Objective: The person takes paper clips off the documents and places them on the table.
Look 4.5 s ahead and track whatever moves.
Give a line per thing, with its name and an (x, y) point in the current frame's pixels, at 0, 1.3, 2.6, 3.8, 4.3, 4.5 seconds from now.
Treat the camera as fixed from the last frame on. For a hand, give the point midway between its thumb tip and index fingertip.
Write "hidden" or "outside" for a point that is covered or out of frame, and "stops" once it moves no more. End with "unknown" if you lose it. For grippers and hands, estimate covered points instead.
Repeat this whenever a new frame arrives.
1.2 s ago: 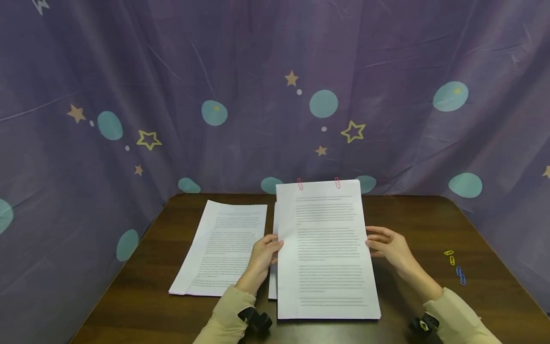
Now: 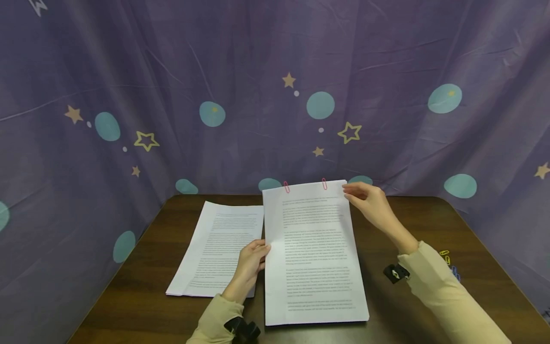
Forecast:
red paper clip: (324, 183) (332, 189) (352, 185) (396, 211) (414, 227) (421, 230)
right hand: (338, 191) (325, 184) (347, 179) (392, 205) (411, 221) (419, 225)

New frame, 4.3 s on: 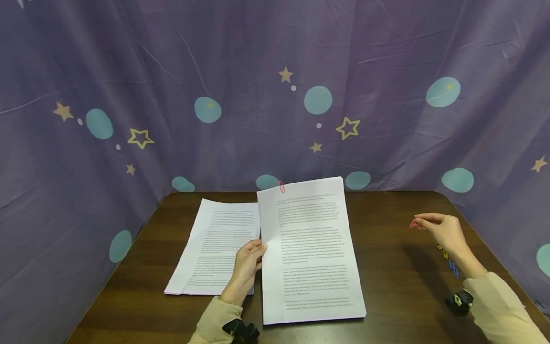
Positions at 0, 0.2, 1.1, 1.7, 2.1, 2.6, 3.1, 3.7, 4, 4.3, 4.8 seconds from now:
stack of printed white pages: (308, 249) (309, 249) (308, 249) (308, 249) (309, 250) (309, 249) (309, 249) (311, 245) (313, 244) (315, 244) (320, 244)
red paper clip: (413, 225) (419, 227) (444, 242) (457, 250) stops
red paper clip: (282, 186) (282, 187) (282, 188) (281, 188) (281, 188) (281, 188) (281, 187) (284, 184) (287, 183) (290, 182) (296, 182)
left hand: (261, 244) (262, 244) (261, 244) (261, 244) (262, 244) (262, 244) (262, 245) (264, 241) (266, 239) (268, 239) (273, 238)

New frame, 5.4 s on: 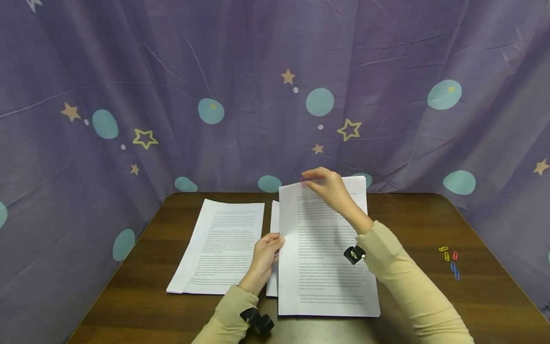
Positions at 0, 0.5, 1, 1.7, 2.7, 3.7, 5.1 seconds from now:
red paper clip: (303, 183) (307, 184) (309, 183) (313, 178) (337, 186) (382, 206) (447, 245)
right hand: (298, 179) (299, 180) (301, 180) (306, 174) (332, 181) (378, 200) (443, 239)

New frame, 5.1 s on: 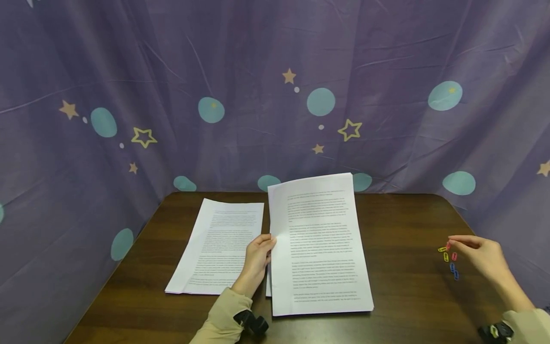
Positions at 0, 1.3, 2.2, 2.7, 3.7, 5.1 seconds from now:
stack of printed white pages: (317, 244) (317, 243) (316, 244) (317, 244) (318, 243) (353, 239)
red paper clip: (448, 247) (466, 273) (463, 274) stops
left hand: (270, 238) (270, 238) (270, 238) (270, 238) (270, 239) (303, 229)
right hand: (443, 240) (461, 269) (457, 267) (429, 252) (371, 242) (390, 240)

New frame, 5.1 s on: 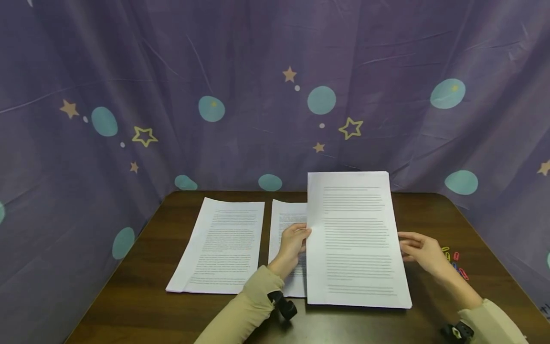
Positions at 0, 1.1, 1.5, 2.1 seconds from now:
stack of printed white pages: (354, 238) (388, 244) (391, 247) (395, 251)
left hand: (304, 229) (337, 229) (340, 235) (344, 235)
right hand: (392, 239) (419, 244) (422, 246) (424, 249)

